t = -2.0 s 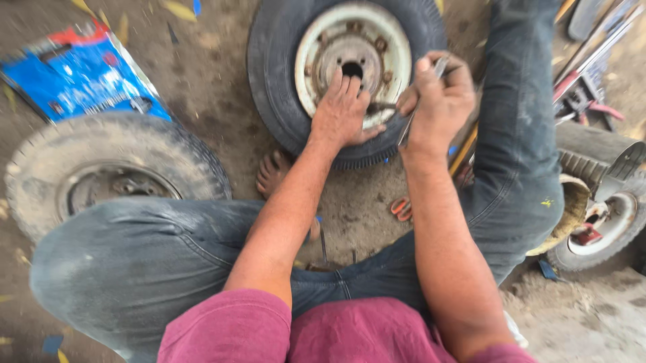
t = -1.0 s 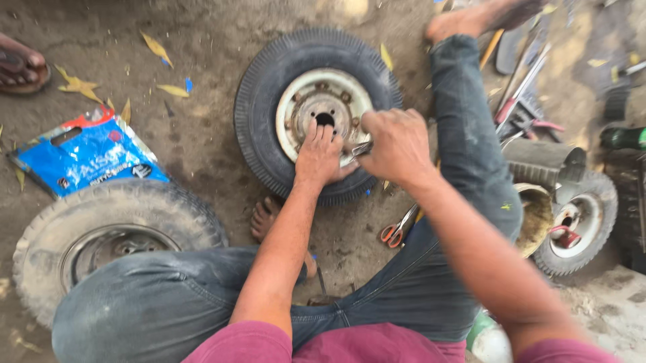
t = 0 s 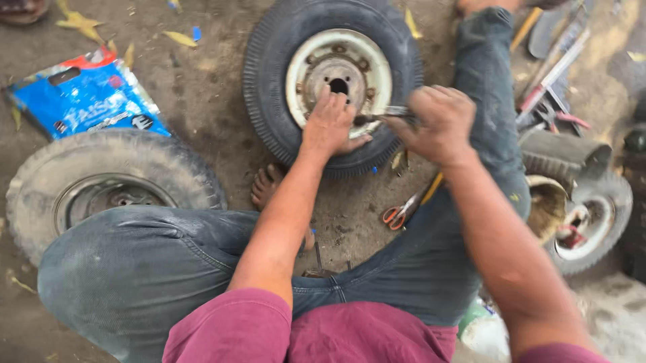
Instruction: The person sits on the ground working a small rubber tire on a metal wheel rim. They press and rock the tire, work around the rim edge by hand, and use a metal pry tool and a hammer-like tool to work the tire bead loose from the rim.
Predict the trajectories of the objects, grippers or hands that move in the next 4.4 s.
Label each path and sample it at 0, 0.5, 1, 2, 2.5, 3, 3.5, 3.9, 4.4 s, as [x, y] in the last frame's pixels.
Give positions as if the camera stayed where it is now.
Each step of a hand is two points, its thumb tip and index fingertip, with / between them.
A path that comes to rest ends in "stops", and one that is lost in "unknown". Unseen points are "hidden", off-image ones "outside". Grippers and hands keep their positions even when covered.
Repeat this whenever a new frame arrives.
metal T-handle socket wrench: [392, 113] [372, 25] [350, 36] [339, 45] [338, 76] [317, 57] [344, 30] [350, 101] [330, 118]
left hand: [368, 140]/[346, 109] [372, 143]/[348, 113] [372, 142]/[347, 111] [369, 141]/[348, 110] [372, 142]/[349, 105] [371, 143]/[350, 104] [370, 141]/[353, 98] [366, 141]/[358, 103] [363, 135]/[350, 111]
right hand: [388, 115]/[414, 113] [377, 37]/[399, 43] [354, 46]/[375, 50] outside [331, 72]/[322, 50] [307, 30]/[325, 32] [342, 38]/[337, 22] [345, 114]/[352, 116] [338, 134]/[333, 121]

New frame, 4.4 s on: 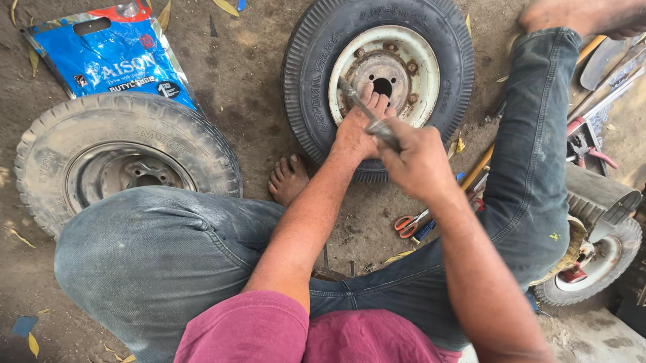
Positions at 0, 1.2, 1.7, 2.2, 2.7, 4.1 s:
metal T-handle socket wrench: [371, 121] [385, 115] [366, 93] [354, 80] [376, 113] [366, 142]
left hand: [392, 138]/[382, 111] [404, 149]/[398, 112] [405, 146]/[401, 106] [404, 147]/[394, 114] [409, 139]/[414, 99] [401, 136]/[409, 104]
right hand: [378, 140]/[374, 125] [378, 106]/[373, 83] [358, 81]/[380, 72] [348, 96]/[371, 66] [395, 131]/[397, 119] [361, 160]/[348, 135]

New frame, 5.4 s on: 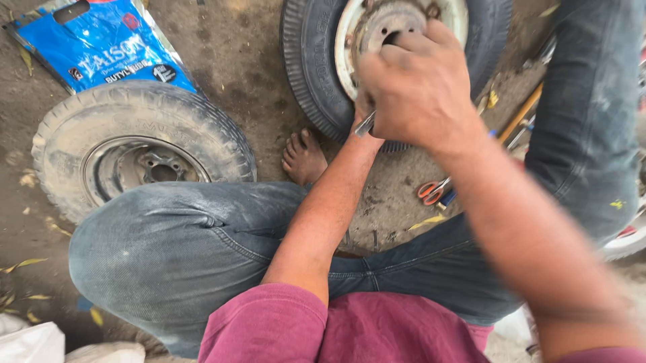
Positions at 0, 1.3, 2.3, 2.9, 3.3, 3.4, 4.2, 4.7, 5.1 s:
metal T-handle socket wrench: [366, 121] [371, 64] [501, 93] [441, 120] [443, 104] [443, 106] [495, 75] [514, 44] [484, 71]
left hand: [393, 73]/[387, 63] [415, 87]/[410, 59] [405, 82]/[408, 73] [415, 102]/[411, 80] [419, 94]/[419, 74] [417, 94]/[414, 76] [423, 95]/[417, 61] stops
right hand: [372, 96]/[379, 84] [350, 76]/[392, 72] [531, 92]/[552, 118] [439, 150]/[460, 130] [430, 131]/[420, 96] [429, 132]/[426, 95] [501, 88]/[519, 82] [535, 31]/[554, 26] [493, 87]/[483, 86]

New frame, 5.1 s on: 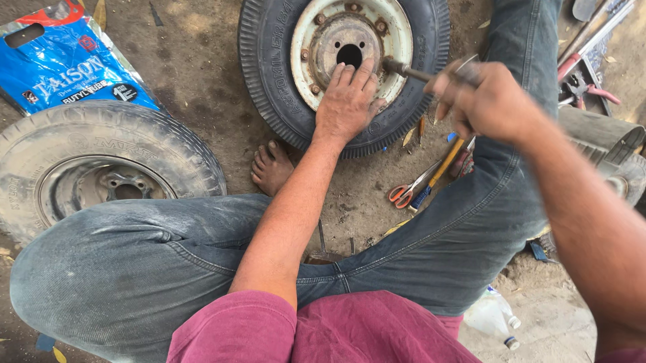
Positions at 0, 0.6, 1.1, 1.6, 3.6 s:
metal T-handle socket wrench: [429, 77] [429, 61] [423, 58] [447, 28] hidden
left hand: [383, 104]/[372, 75] [379, 103]/[372, 78] [365, 97]/[369, 74] [368, 99]/[371, 75] [353, 93]/[357, 75]
right hand: [438, 91]/[431, 90] [435, 40]/[438, 10] [418, 46]/[440, 22] [458, 24]/[467, 28] unknown

